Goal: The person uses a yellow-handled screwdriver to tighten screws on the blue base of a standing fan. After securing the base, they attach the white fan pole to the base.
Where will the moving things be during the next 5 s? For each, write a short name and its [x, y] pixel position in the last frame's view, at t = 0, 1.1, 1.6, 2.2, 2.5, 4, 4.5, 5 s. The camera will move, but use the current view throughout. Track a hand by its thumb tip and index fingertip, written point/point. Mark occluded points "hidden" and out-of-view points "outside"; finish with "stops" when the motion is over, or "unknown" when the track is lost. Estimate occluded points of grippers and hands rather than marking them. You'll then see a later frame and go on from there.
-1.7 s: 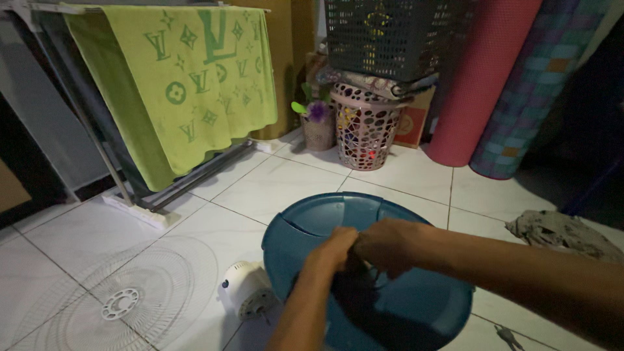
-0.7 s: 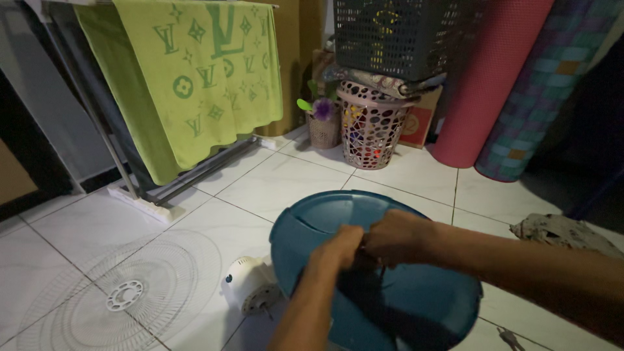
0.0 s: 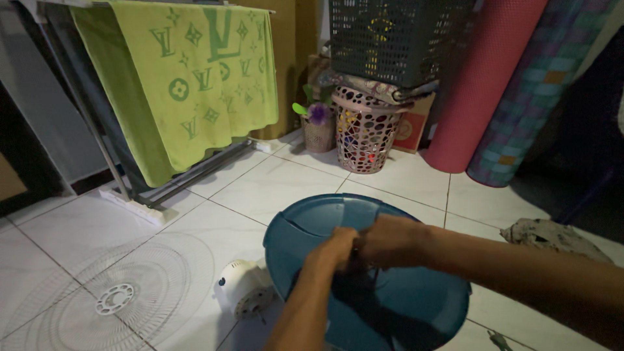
yellow-handled screwdriver: hidden hidden hidden hidden [401, 224] [406, 273] [409, 277] [408, 282]
left hand: [356, 264]/[360, 253] [357, 260]/[352, 249] [342, 259]/[349, 251] [349, 262]/[362, 255] [361, 272]/[360, 261] [359, 274]/[366, 254] stops
right hand: [373, 264]/[364, 264] [380, 264]/[372, 264] [378, 262]/[381, 261] [386, 231]/[391, 229] [404, 233]/[411, 236] [397, 247]/[394, 244] [387, 262]/[385, 257] [388, 264]/[383, 261]

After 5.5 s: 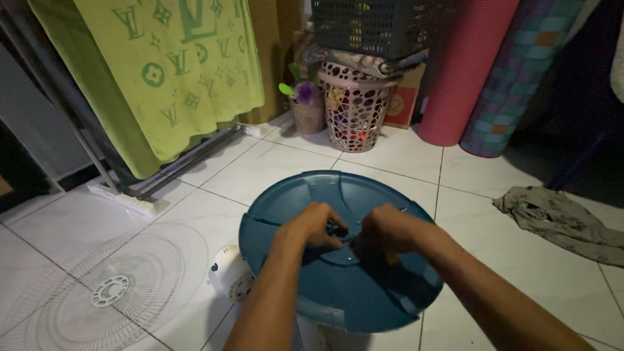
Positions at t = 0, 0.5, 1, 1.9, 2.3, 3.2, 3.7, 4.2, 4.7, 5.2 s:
round blue fan base: [340, 247] [341, 247] [340, 247] [342, 246] [341, 246] [335, 244] [339, 247] [341, 249] [346, 250] [355, 255]
yellow-handled screwdriver: [390, 255] [392, 257] [394, 258] [396, 256] [395, 260] [381, 225] [374, 229] [374, 229] [371, 232] [374, 244]
left hand: [337, 249]/[345, 229] [338, 249]/[346, 228] [337, 248]/[346, 229] [339, 247]/[346, 228] [338, 248]/[347, 228] [344, 246]/[345, 230] [346, 249]/[350, 233] [342, 249]/[351, 231] [338, 238]/[352, 228] [348, 237]/[351, 227]
right hand: [367, 241]/[367, 238] [378, 253]/[375, 241] [375, 244]/[376, 241] [371, 237]/[374, 238] [383, 256]/[378, 243] [393, 229]/[385, 226] [375, 235]/[375, 228] [377, 238]/[372, 229] [374, 233]/[364, 228] [364, 236]/[370, 229]

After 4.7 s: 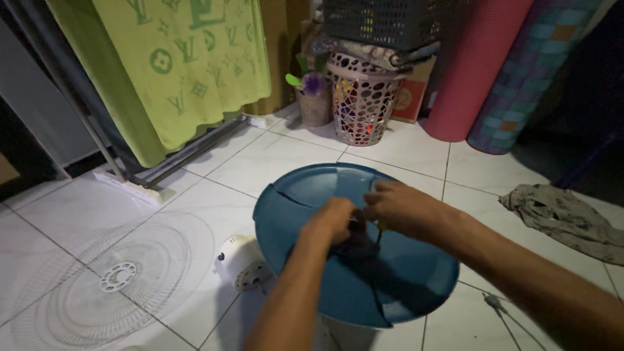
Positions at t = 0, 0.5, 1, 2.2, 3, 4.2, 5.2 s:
round blue fan base: [354, 243] [362, 248] [360, 248] [354, 244] [358, 246] [340, 238] [345, 239]
yellow-handled screwdriver: [381, 226] [383, 239] [380, 236] [376, 234] [378, 237] [365, 226] [368, 226]
left hand: [347, 231]/[361, 221] [357, 230]/[360, 220] [354, 240]/[361, 227] [351, 237]/[359, 227] [358, 240]/[358, 226] [342, 232]/[335, 212] [336, 231]/[351, 220]
right hand: [384, 228]/[374, 221] [373, 230]/[380, 223] [385, 238]/[391, 224] [381, 239]/[382, 222] [372, 224]/[376, 218] [365, 222]/[358, 220] [373, 231]/[375, 223]

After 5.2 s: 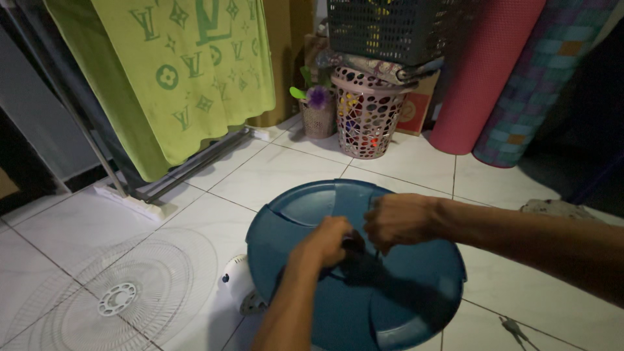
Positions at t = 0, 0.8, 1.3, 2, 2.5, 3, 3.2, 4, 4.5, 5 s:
yellow-handled screwdriver: [377, 250] [369, 260] [374, 260] [404, 238] [415, 277] [415, 282] [415, 281] [386, 298] stops
left hand: [344, 253]/[360, 241] [338, 251]/[350, 237] [335, 253]/[348, 240] [353, 263]/[351, 249] [353, 263]/[331, 222] [352, 263]/[340, 229] [346, 261]/[344, 234] [347, 252]/[344, 236] stops
right hand: [384, 255]/[385, 245] [378, 252]/[377, 245] [380, 258]/[375, 244] [389, 234]/[402, 237] [384, 248]/[380, 246] [387, 250]/[393, 250] [392, 242]/[391, 242] [383, 249]/[377, 245] [373, 264]/[369, 258] [361, 259]/[371, 261]

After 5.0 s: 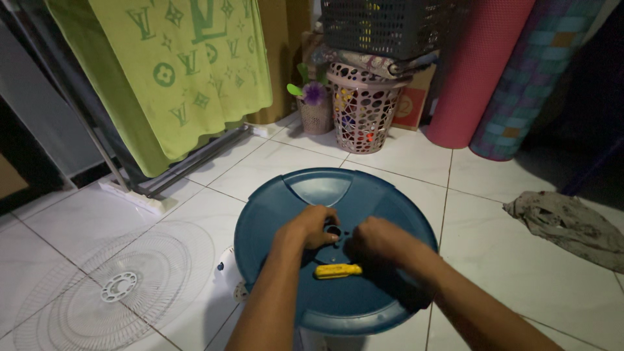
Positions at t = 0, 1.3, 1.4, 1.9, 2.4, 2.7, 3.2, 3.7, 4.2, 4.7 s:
yellow-handled screwdriver: [341, 271] [341, 271] [341, 271] [341, 271] [341, 271] [351, 268] [369, 207] [360, 212] stops
left hand: [335, 241]/[337, 227] [340, 239]/[340, 223] [340, 240]/[339, 224] [340, 241]/[341, 228] [349, 238]/[344, 226] [343, 235]/[342, 222] [342, 241]/[333, 226] [340, 246]/[335, 225] stops
right hand: [349, 246]/[359, 248] [358, 249]/[366, 248] [361, 251]/[366, 252] [360, 261]/[368, 264] [365, 242]/[378, 242] [349, 268]/[352, 259] [367, 198]/[369, 179] [361, 202]/[361, 191] stops

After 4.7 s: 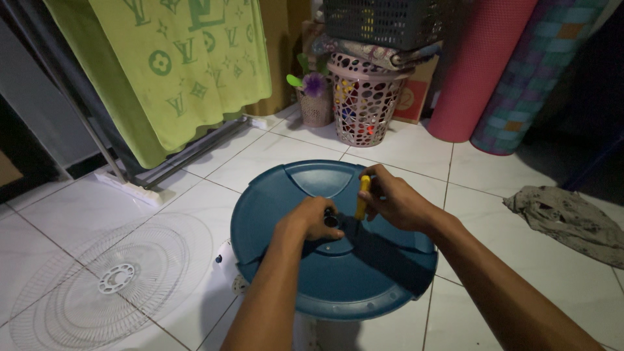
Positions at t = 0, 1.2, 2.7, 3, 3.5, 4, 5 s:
yellow-handled screwdriver: [363, 201] [336, 223] [334, 233] [334, 232] [330, 234] stops
left hand: [340, 237]/[333, 217] [340, 242]/[338, 225] [325, 236]/[343, 219] [324, 236]/[344, 216] [328, 235]/[342, 216] [330, 235]/[340, 216] [321, 233]/[335, 215]
right hand: [362, 192]/[362, 182] [358, 223]/[348, 216] [362, 234]/[364, 220] [361, 232]/[361, 219] [354, 236]/[361, 217] [359, 234]/[354, 218] [350, 238]/[350, 216]

